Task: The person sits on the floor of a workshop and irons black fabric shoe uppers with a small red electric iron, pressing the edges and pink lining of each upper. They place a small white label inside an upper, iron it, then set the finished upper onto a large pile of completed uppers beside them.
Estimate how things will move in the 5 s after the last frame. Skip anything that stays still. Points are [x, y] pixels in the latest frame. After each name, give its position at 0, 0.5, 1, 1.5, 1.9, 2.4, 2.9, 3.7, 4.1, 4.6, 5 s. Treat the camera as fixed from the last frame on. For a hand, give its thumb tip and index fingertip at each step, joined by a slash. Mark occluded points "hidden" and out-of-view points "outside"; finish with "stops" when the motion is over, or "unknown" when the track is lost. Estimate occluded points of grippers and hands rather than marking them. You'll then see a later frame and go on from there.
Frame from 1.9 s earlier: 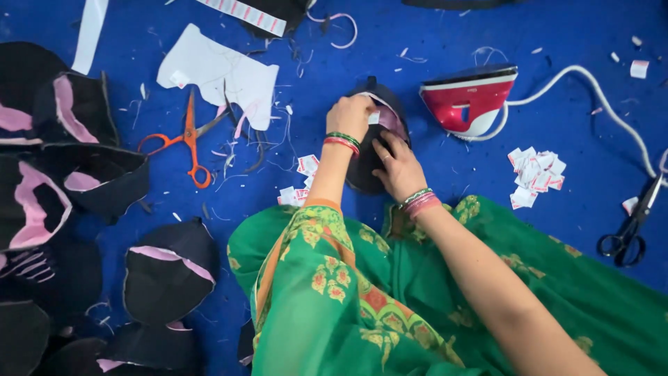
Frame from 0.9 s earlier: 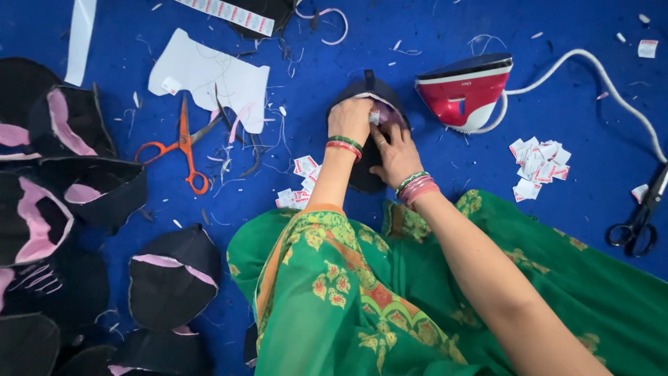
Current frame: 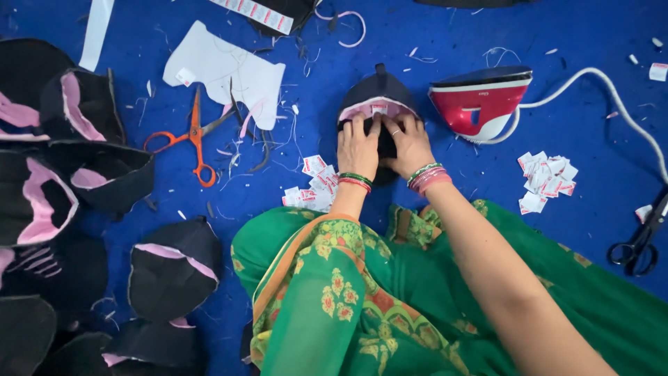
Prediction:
small red electric iron: [480, 104] [480, 104] [458, 168] [429, 139] [432, 148] [416, 144] [428, 156] [423, 147] [438, 157] [414, 139] [425, 139]
black shoe upper with pink lining: [378, 125] [380, 124] [385, 122] [387, 116] [389, 116] [385, 123] stops
left hand: [371, 135]/[377, 112] [375, 133]/[379, 110] [381, 131]/[386, 108] [380, 132]/[383, 109] [371, 131]/[373, 117] [379, 141]/[358, 106] stops
right hand: [384, 164]/[385, 117] [457, 142]/[489, 133] [437, 151]/[460, 115] [400, 132]/[413, 103] [408, 136]/[424, 111] [389, 137]/[397, 105] [406, 151]/[411, 125] [398, 138]/[412, 111] [408, 142]/[420, 111] [388, 121]/[402, 98] [395, 128]/[410, 104]

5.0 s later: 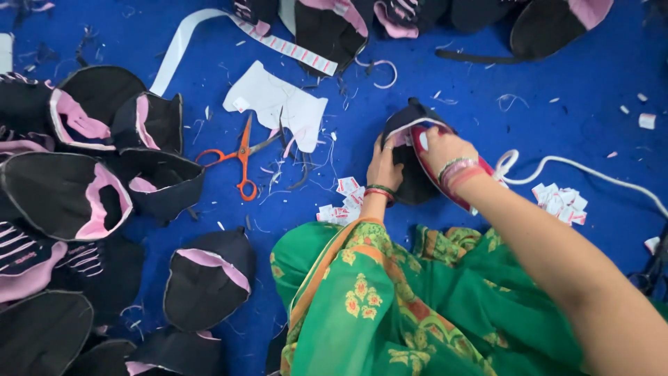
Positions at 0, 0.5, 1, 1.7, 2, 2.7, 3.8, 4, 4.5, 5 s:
small red electric iron: [447, 165] [522, 205] [516, 129] [518, 137] stops
black shoe upper with pink lining: [413, 153] [401, 182] hidden hidden hidden hidden hidden hidden hidden hidden
black shoe upper with pink lining: [162, 184] [162, 184] [162, 184] [423, 176] [424, 174] [425, 154] [438, 151] [442, 150] [442, 142] [436, 142]
small white label: hidden hidden hidden hidden hidden [360, 182] [430, 143] [429, 142] [428, 138] [428, 136]
left hand: [400, 166]/[392, 133] [390, 155]/[398, 146] [226, 146]/[205, 125] [394, 149]/[395, 146] [392, 188]/[390, 159] [366, 190]/[356, 178] [425, 139]/[424, 137] [420, 145]/[420, 137] [418, 156]/[423, 137] [418, 155]/[421, 135]
right hand: [421, 152]/[434, 133] [501, 185]/[525, 175] [516, 151]/[533, 129] [419, 212]/[441, 172] [435, 193]/[454, 182] [417, 194]/[421, 147] [420, 195]/[432, 146] [420, 193]/[431, 147] [423, 185]/[433, 134] [463, 177]/[481, 160]

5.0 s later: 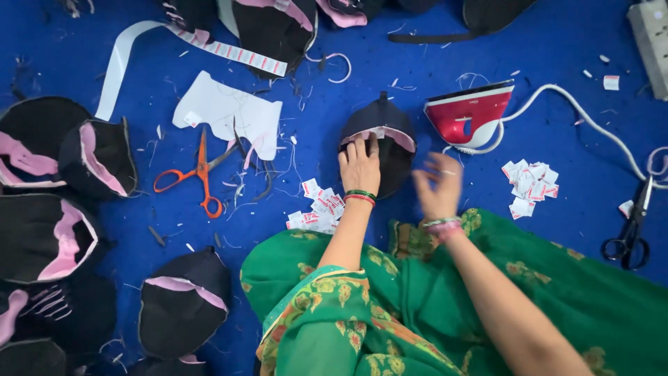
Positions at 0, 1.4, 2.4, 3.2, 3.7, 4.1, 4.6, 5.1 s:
small red electric iron: [470, 117] [419, 164] [414, 174] [416, 170] [415, 160] [420, 162] [418, 173] [412, 166]
left hand: [370, 154]/[370, 133] [373, 155]/[368, 133] [359, 167]/[354, 140] [373, 164]/[357, 135] stops
right hand: [416, 173]/[432, 153] [402, 150]/[419, 139] [392, 158]/[417, 143] [394, 165]/[411, 143] [392, 136]/[416, 118] [399, 142]/[421, 127] [396, 155]/[422, 135] [394, 160]/[411, 138]

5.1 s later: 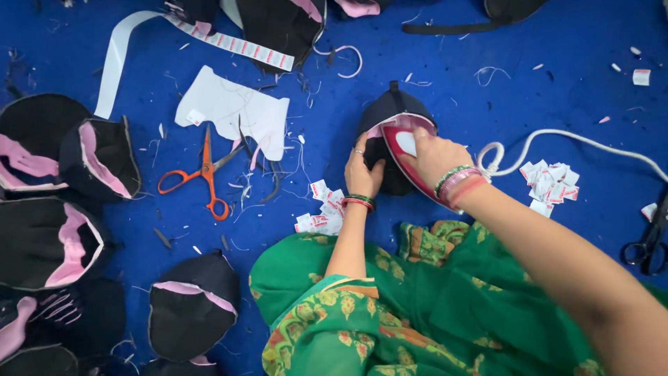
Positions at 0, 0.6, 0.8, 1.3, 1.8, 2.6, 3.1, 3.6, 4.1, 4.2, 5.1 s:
small red electric iron: [420, 162] [439, 160] [448, 175] [437, 169] [508, 153] [495, 127] stops
black shoe upper with pink lining: [395, 141] [391, 140] [392, 144] [391, 144] outside hidden hidden hidden hidden hidden hidden
black shoe upper with pink lining: [193, 307] [193, 307] [193, 307] [193, 307] [193, 307] [197, 296] [379, 155] [394, 173] [390, 175] [392, 172] [394, 171]
small white label: hidden hidden hidden hidden hidden hidden hidden hidden [314, 183] [311, 173] [394, 159]
left hand: [381, 160]/[366, 130] [380, 158]/[368, 128] [377, 159]/[366, 128] [379, 164]/[366, 135] outside [213, 274]/[189, 256] [397, 156]/[399, 143] [307, 188]/[308, 176] [312, 183]/[311, 181] [308, 175]/[311, 169] [390, 151]/[396, 148]
right hand: [401, 156]/[418, 133] [410, 145]/[430, 128] [416, 149]/[436, 131] [410, 154]/[428, 136] [495, 145]/[508, 126] [485, 152]/[505, 129] [400, 189]/[399, 168] [429, 189]/[444, 169] [395, 202]/[395, 158] [396, 201]/[396, 164] [396, 200]/[405, 164]

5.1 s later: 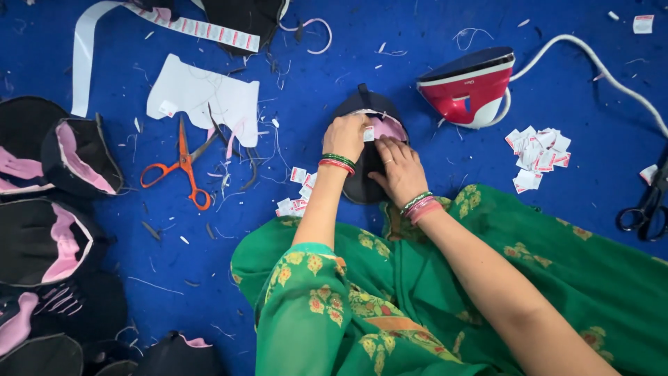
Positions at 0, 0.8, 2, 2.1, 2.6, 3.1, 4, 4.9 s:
small red electric iron: [467, 90] [467, 90] [467, 90] [474, 92] [446, 150] [401, 148] [392, 155] [397, 157]
black shoe upper with pink lining: [368, 146] [364, 132] [369, 132] [370, 132] [373, 128] [375, 125] [370, 132] [375, 129]
small white label: [368, 134] [356, 122] [366, 120] [368, 119] [371, 117] [360, 118] hidden hidden
left hand: [363, 125]/[370, 122] [359, 145]/[359, 120] [364, 147]/[362, 123] [366, 147]/[364, 123] [369, 143]/[365, 119] [367, 142]/[365, 120] [358, 143]/[349, 119] [357, 144]/[343, 115]
right hand: [372, 176]/[378, 139] [374, 161]/[368, 121] [458, 136]/[487, 130] [461, 126]/[498, 112] [437, 139]/[464, 108] [383, 140]/[396, 106] [377, 139]/[390, 107] [377, 141]/[392, 116]

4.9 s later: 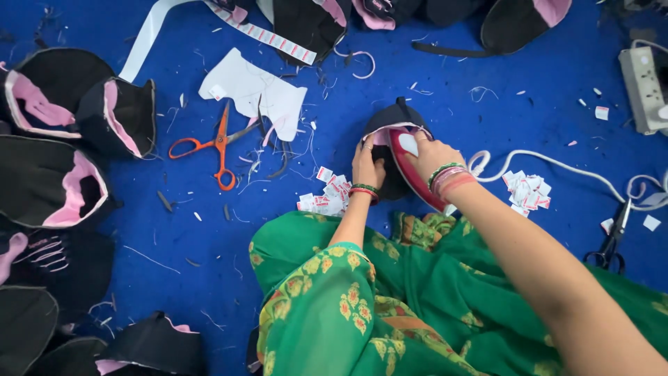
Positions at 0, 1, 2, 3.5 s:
small red electric iron: [422, 169] [422, 170] [427, 163] [497, 130]
black shoe upper with pink lining: [397, 149] [399, 148] [398, 147] outside
left hand: [378, 160]/[373, 131] [381, 159]/[376, 131] [384, 158]/[375, 130] [467, 37]/outside
right hand: [405, 154]/[419, 137] [409, 159]/[424, 138] [411, 146]/[423, 128] [498, 147]/[512, 134]

